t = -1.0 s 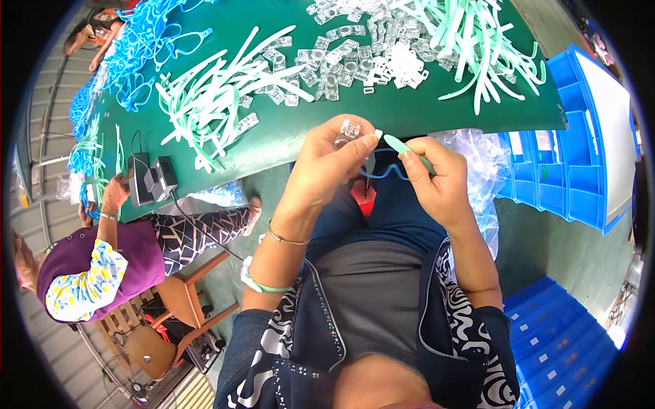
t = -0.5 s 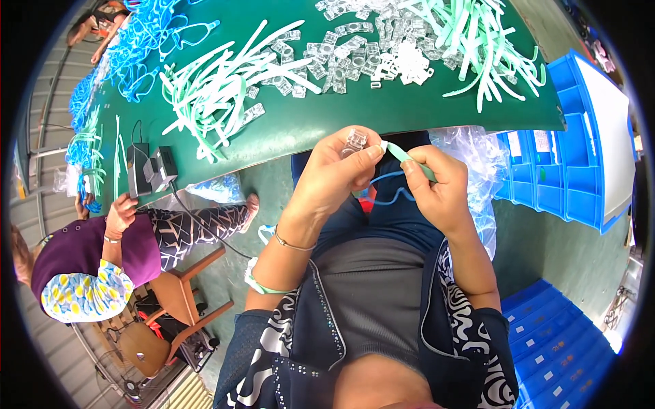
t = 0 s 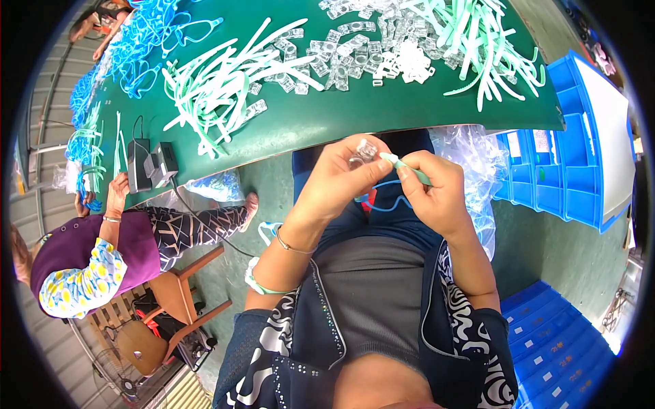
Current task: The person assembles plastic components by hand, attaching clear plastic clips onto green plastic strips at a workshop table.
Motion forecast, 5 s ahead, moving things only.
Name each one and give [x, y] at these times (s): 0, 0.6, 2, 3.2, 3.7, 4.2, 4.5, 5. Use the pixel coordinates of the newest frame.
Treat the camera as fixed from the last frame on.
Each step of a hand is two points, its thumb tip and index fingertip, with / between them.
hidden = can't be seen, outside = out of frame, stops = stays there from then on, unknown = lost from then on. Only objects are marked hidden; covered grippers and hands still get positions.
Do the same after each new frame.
blue goggle frame with green strap: [404, 180] [395, 175] [378, 191] [367, 202] [371, 200] [366, 199] stops
clear plastic clip: [365, 150] [349, 155] [362, 184] [347, 216] hidden hidden hidden hidden
small white strap loop: [392, 158] [399, 172] hidden hidden [363, 202] [360, 199] [355, 198] hidden
left hand: [387, 159]/[387, 154] [370, 160]/[373, 163] [347, 178]/[361, 179] [346, 188]/[353, 198] [351, 196]/[352, 201] [347, 193]/[345, 191] [347, 198]/[353, 175] [357, 208]/[362, 197]
right hand: [403, 171]/[403, 169] [397, 176]/[401, 166] [372, 192]/[372, 176] [365, 207]/[367, 196] [361, 207]/[364, 190] [357, 209]/[357, 192] [360, 205]/[357, 187] [357, 215]/[351, 199]

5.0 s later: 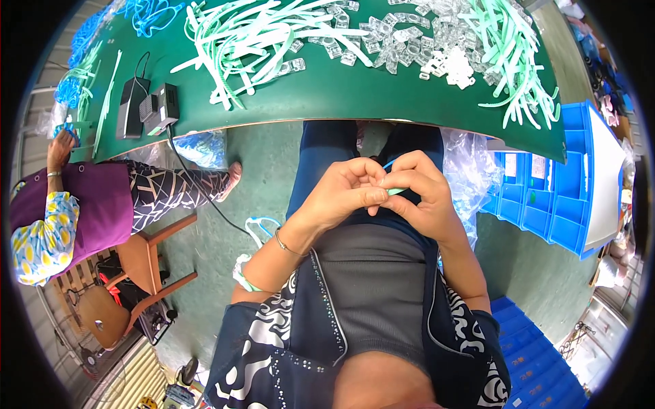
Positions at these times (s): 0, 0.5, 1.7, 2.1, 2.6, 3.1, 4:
blue goggle frame with green strap: [393, 188] [389, 179] [387, 183] [312, 139] [320, 157] [325, 148] [320, 168]
clear plastic clip: hidden [362, 193] hidden hidden [313, 163] [316, 171] [314, 175]
left hand: [386, 193]/[389, 183] [392, 203]/[386, 186] [369, 164]/[378, 180] [304, 167]/[328, 152] [438, 77]/[436, 77] [427, 70]/[423, 70] [413, 85]/[410, 82]
right hand: [384, 200]/[384, 182] [392, 190]/[393, 194] [388, 178]/[390, 158] [388, 36]/[380, 27] outside outside outside

